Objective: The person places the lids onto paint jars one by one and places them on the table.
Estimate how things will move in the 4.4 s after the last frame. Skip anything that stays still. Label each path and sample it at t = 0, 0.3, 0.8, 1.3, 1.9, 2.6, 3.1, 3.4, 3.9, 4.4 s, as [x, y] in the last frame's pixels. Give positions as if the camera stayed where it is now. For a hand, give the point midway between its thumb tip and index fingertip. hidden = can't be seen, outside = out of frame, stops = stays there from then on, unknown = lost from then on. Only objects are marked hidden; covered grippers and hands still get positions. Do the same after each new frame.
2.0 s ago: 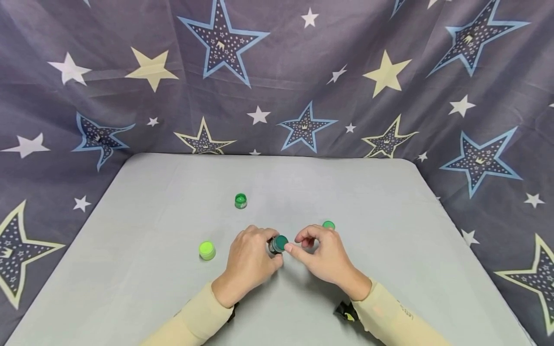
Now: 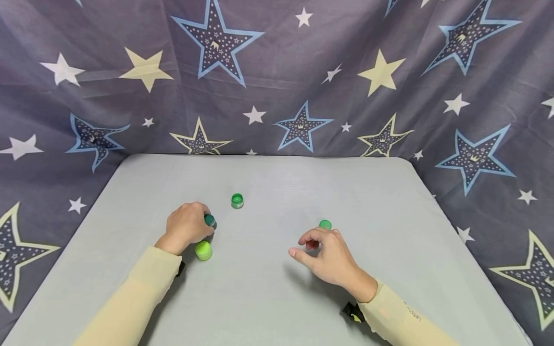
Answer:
bright green paint jar: [237, 201] [237, 201] [237, 201] [237, 201] [237, 201] [237, 201] [238, 200] [239, 200] [243, 199] [250, 206]
left hand: [204, 223] [209, 217] [216, 206] [222, 200] [228, 200] [227, 201] [231, 203] [232, 203] [238, 203] [247, 211]
right hand: [288, 248] [289, 247] [292, 240] [296, 236] [298, 235] [299, 235] [299, 236] [301, 236] [302, 235] [305, 230]

